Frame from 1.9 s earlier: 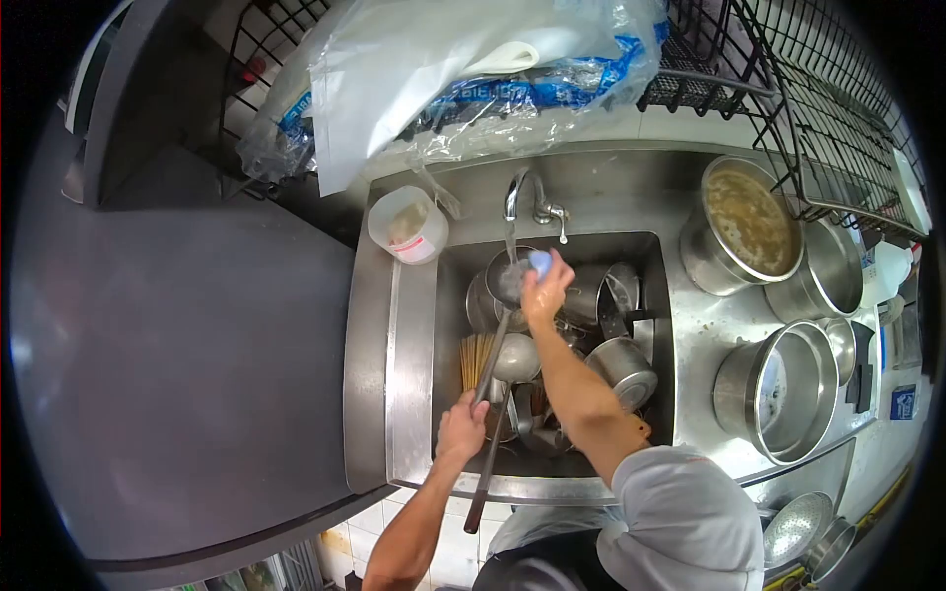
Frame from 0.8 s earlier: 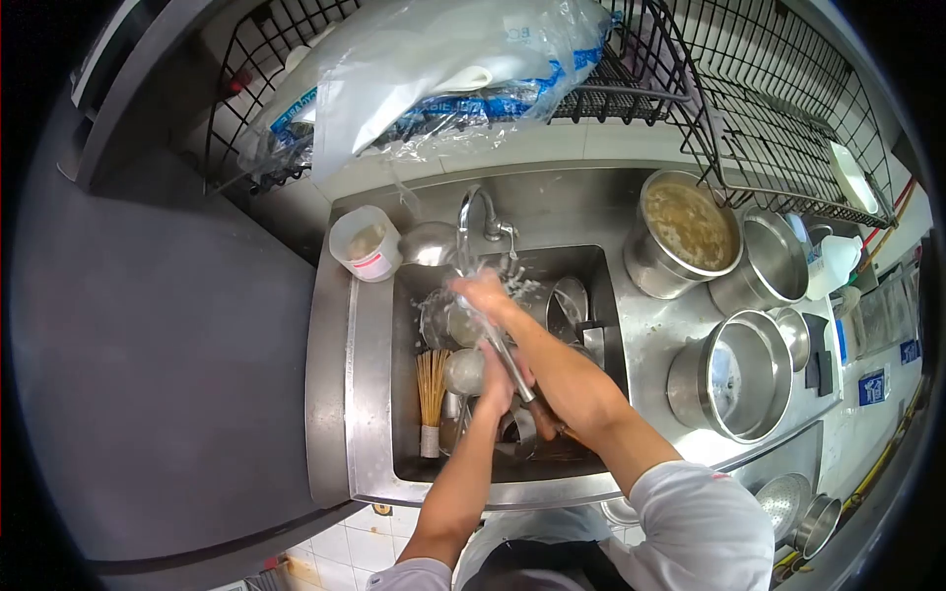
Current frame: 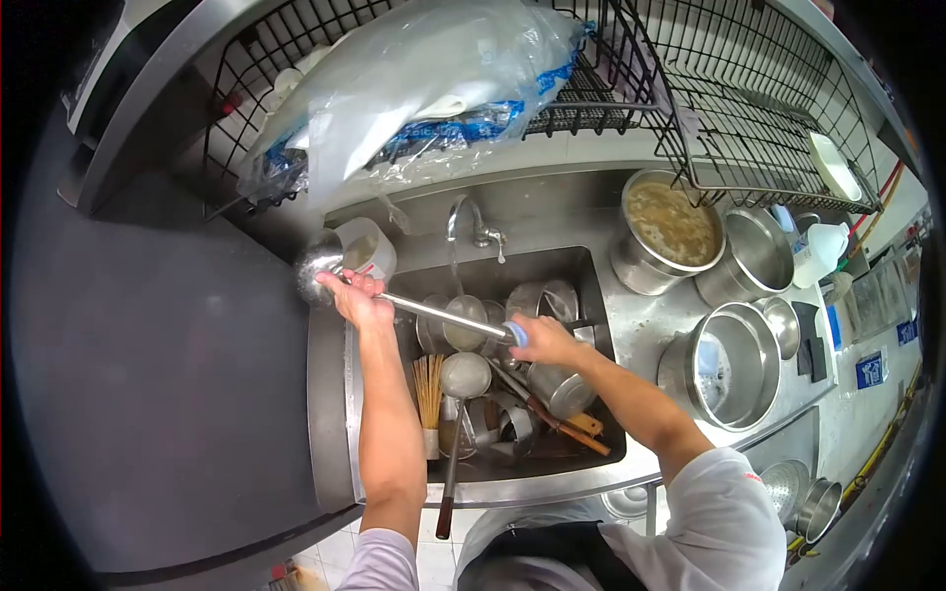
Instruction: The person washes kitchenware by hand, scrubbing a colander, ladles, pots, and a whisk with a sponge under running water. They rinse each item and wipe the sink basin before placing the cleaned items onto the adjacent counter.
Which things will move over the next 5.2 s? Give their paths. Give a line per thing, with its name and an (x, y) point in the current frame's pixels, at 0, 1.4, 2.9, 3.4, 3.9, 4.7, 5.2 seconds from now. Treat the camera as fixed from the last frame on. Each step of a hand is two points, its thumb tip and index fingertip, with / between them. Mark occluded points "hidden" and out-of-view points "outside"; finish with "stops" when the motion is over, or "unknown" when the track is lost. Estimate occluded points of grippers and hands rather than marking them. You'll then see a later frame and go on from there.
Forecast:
steel ladle with brown wooden grip: (417, 307) (487, 356) (401, 301) (447, 282) (503, 352) (712, 495) (729, 517)
blue sponge with green scouring side: (516, 334) hidden (714, 372) stops
left hand: (317, 276)/(349, 275) (477, 301)/(481, 309) (444, 312)/(441, 303) (478, 322)/(500, 321) (467, 280)/(463, 282) (603, 469)/(606, 455) (693, 507)/(695, 500)
right hand: (515, 354)/(514, 327) (453, 260)/(451, 265) (434, 255)/(433, 255) (536, 341)/(542, 329) (570, 428)/(569, 407) (787, 525)/(798, 514) (744, 510)/(758, 497)

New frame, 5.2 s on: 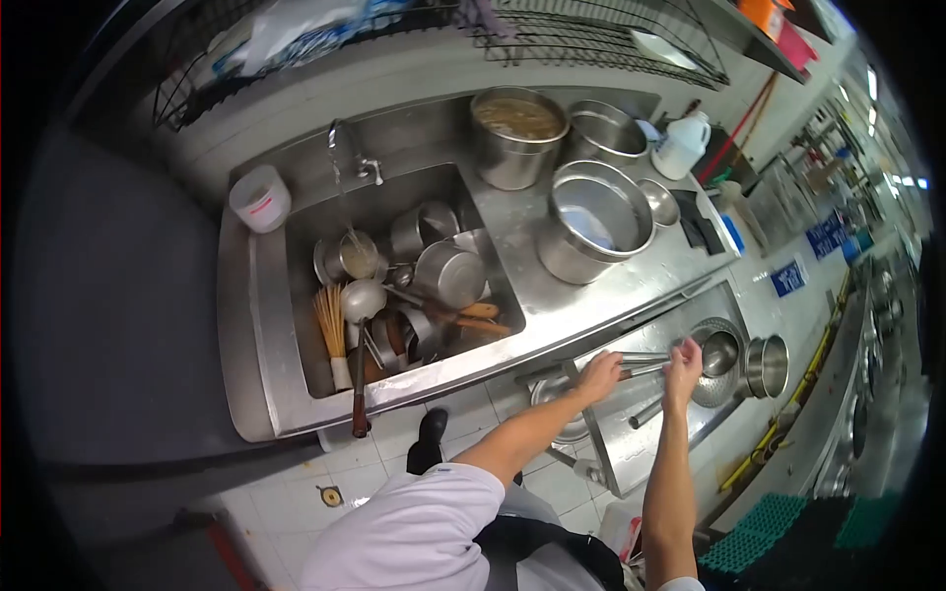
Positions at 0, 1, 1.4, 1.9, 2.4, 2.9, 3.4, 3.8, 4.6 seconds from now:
steel ladle with dark wooden grip: (361, 349) (340, 290) (331, 278) (340, 278) (339, 291) (350, 300) (334, 275) (355, 286) (361, 249)
blue sponge with green scouring side: (587, 226) (588, 224) (569, 198) (535, 154) (340, 215) (370, 222) (348, 201) (343, 228) (356, 226)
left hand: (620, 367)/(620, 361) (340, 270)/(354, 271) (330, 253)/(343, 252) (341, 248)/(351, 241) (339, 267)/(344, 264) (352, 263)/(350, 261) (330, 247)/(342, 245) (357, 254)/(365, 255) (353, 217)/(360, 220)
right hand: (675, 350)/(685, 337) (572, 235)/(582, 230) (562, 249)/(569, 246) (533, 160)/(527, 137) (325, 223)/(335, 227) (363, 213)/(378, 210) (347, 206)/(350, 190) (352, 241)/(347, 236) (351, 218)/(359, 210)

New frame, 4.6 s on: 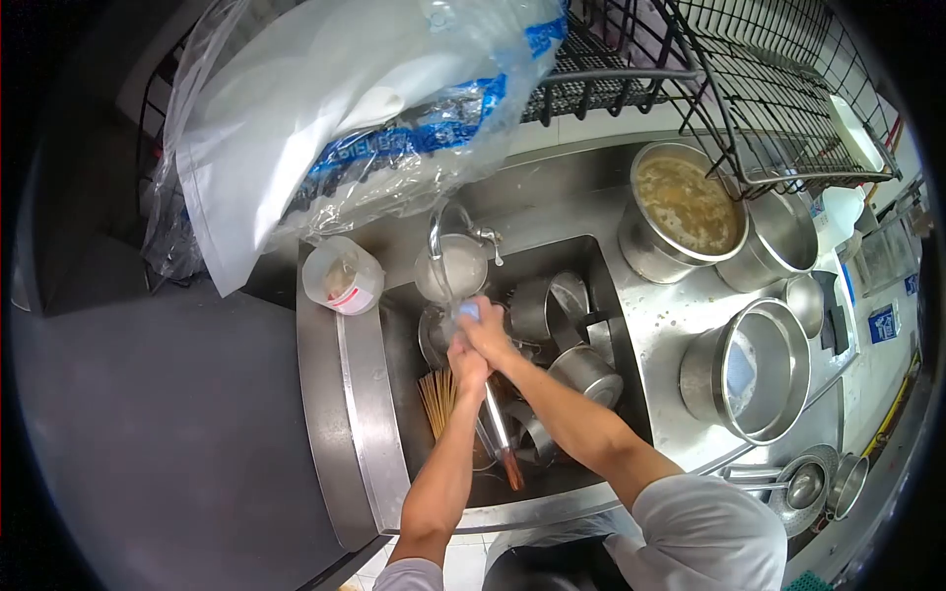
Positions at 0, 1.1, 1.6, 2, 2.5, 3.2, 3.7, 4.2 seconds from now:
steel ladle with dark wooden grip: (479, 362) (427, 279) (471, 310) (541, 336) (551, 338) (691, 529) (765, 515) (754, 497)
long steel ladle with reddish wooden grip: hidden hidden hidden hidden hidden (527, 381) (521, 381) (460, 415)
blue sponge with green scouring side: (469, 312) (531, 302) (699, 314) (739, 385) stops
left hand: (468, 326)/(477, 327) (359, 236)/(363, 237) (389, 277)/(412, 265) (414, 302)/(466, 294) (460, 322)/(487, 309) (522, 363)/(510, 361) (518, 366)/(499, 363) (445, 418)/(465, 416)
right hand: (463, 317)/(473, 303) (521, 317)/(523, 290) (672, 333)/(716, 307) (678, 396)/(704, 371) (559, 401)/(567, 385) outside (738, 528)/(741, 525) (710, 402)/(716, 371)

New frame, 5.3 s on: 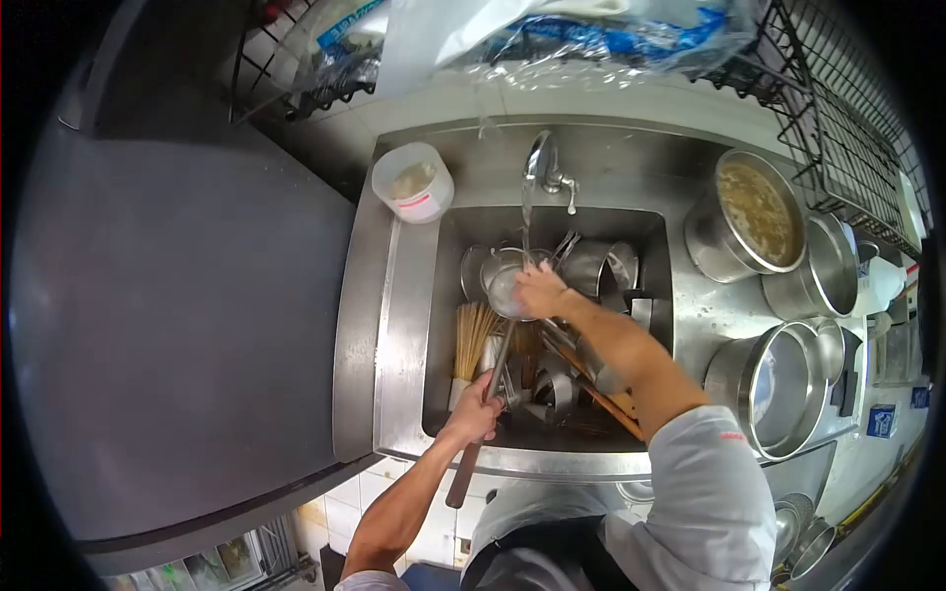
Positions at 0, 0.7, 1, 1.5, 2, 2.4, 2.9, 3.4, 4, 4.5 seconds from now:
long steel ladle with reddish wooden grip: (498, 365) (505, 338) (515, 326) (513, 310) (503, 290) (506, 311) (503, 257) (533, 281) outside outside
blue sponge with green scouring side: (529, 281) (520, 242) (535, 238) (504, 215) (558, 196) (542, 179) (537, 280) (737, 331) (776, 367) (776, 367)
left hand: (501, 403)/(495, 371) (512, 369)/(499, 348) (495, 253)/(503, 258) (519, 266)/(517, 276) (502, 210)/(513, 226) (520, 213)/(530, 240) (422, 175)/(463, 170) (370, 227)/(424, 208) (778, 586)/(793, 578) (725, 579)/(734, 571)
right hand: (524, 308)/(518, 296) (508, 229)/(518, 229) (533, 222)/(529, 236) (498, 212)/(502, 215) (553, 182)/(545, 185) (534, 183)/(554, 179) (525, 310)/(549, 293) (726, 410)/(762, 394) (647, 515)/(668, 508) (707, 551)/(701, 545)

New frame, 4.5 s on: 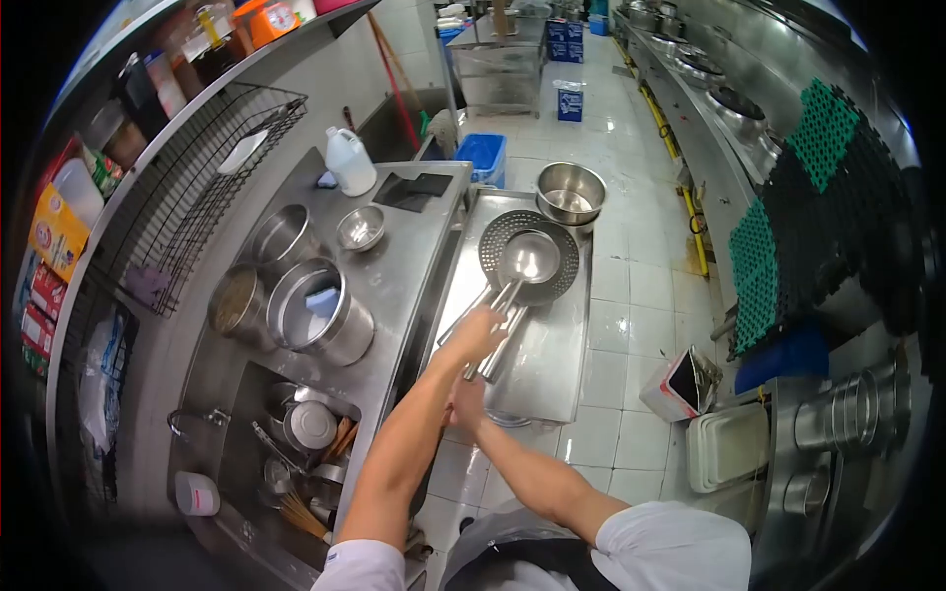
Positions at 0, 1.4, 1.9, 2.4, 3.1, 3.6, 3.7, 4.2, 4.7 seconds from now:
long steel ladle with reddish wooden grip: (498, 322) (308, 414) (438, 369) (463, 339) (461, 304) stops
blue sponge with green scouring side: (321, 301) (321, 301) (321, 301) (321, 301) (309, 314) (212, 324) (209, 364) (249, 516) (216, 506)
mesh strainer with flat wooden handle: (340, 431) (340, 431) (327, 443) (249, 448) (212, 486) (187, 494) (187, 502) (250, 550) (237, 512)
small steel pot: (309, 423) (309, 423) (309, 423) (261, 418) (242, 418) stops
left hand: (504, 331)/(503, 320) (304, 454)/(308, 457) (353, 434)/(342, 420) (245, 427)/(250, 436) (162, 497)/(177, 505) (125, 536)/(138, 536) (137, 566)/(150, 563) outside (274, 548)/(291, 542)
right hand: (455, 365)/(452, 372) (387, 468)/(371, 442) (475, 411)/(477, 409) (473, 309)/(478, 305) (315, 306)/(297, 304) (205, 308)/(204, 327) (203, 345)/(202, 372) (236, 513)/(245, 520) (209, 509)/(210, 504)

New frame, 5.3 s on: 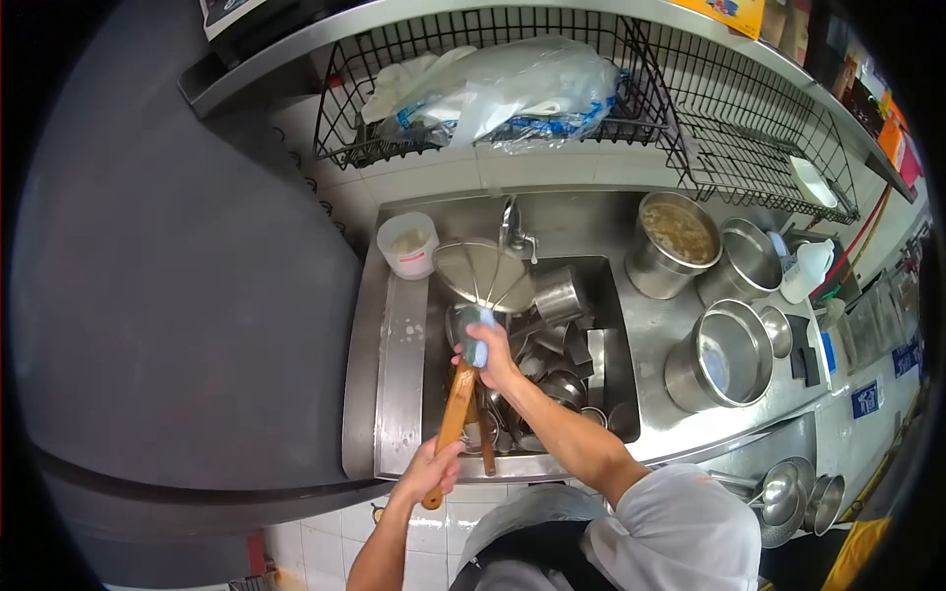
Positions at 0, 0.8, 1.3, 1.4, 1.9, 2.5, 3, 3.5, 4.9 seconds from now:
blue sponge with green scouring side: (476, 337) (545, 281) (493, 301) (465, 316) (471, 270) (463, 298) (448, 274) (492, 272) (536, 281)
left hand: (461, 445)/(461, 452) (471, 427)/(461, 414) (472, 422)/(464, 402) (474, 417)/(465, 399) (474, 408)/(468, 389) (477, 428)/(466, 403) (470, 431)/(460, 402) (457, 440)/(448, 410) (472, 295)/(480, 291)
right hand: (471, 327)/(465, 318) (543, 293)/(553, 264) (492, 314)/(494, 291) (468, 324)/(472, 304) (466, 282)/(467, 273) (459, 307)/(458, 302) (467, 282)/(454, 281) (492, 290)/(489, 271) (532, 290)/(539, 277)

